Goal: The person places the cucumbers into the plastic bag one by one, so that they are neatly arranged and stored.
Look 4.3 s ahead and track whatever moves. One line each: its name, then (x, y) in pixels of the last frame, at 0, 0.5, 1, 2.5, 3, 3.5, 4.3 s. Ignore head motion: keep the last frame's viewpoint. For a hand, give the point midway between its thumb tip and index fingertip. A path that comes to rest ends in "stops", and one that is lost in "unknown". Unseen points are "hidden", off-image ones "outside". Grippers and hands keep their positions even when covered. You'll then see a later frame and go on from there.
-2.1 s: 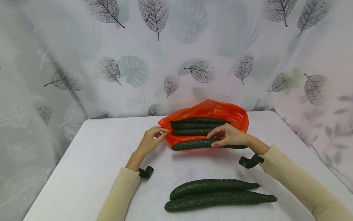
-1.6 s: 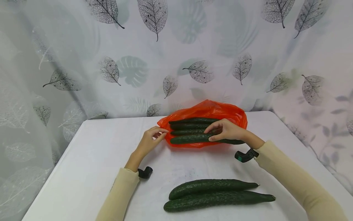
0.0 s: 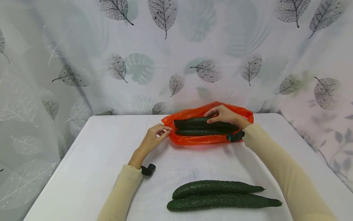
right hand: (207, 119) (206, 118) (208, 117) (219, 125) (216, 137) (216, 153) (224, 185)

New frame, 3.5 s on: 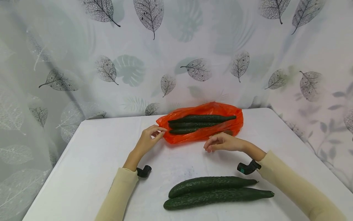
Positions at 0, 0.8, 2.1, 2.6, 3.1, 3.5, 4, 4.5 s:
curved dark green cucumber: (212, 182) (212, 183) (213, 178) (215, 167) (217, 151) (217, 138) (211, 128) (205, 125)
right hand: (209, 149) (218, 180) (215, 178) (218, 168) (221, 151) (221, 137) (216, 128) (209, 124)

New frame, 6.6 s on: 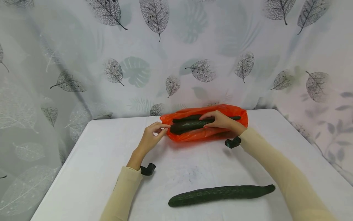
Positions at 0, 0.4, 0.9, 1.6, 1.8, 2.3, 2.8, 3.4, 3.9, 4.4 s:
long dark green cucumber: (222, 193) (222, 193) (222, 193) (222, 193) (222, 193) (222, 193) (222, 193) (223, 192) (225, 183) (229, 168)
right hand: (202, 124) (208, 122) (217, 124) (212, 150) (215, 157) (219, 182) (218, 196) (220, 194) (221, 186) (226, 170)

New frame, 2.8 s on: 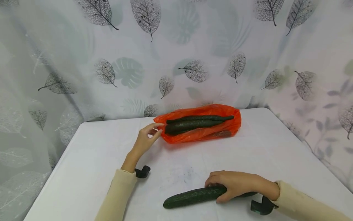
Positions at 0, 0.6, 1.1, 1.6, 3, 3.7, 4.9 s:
long dark green cucumber: (217, 192) (218, 191) (219, 182) (222, 167) (211, 125) (203, 120) (201, 116)
right hand: (213, 196) (214, 193) (215, 186) (220, 170) (209, 127) (200, 120) (195, 115)

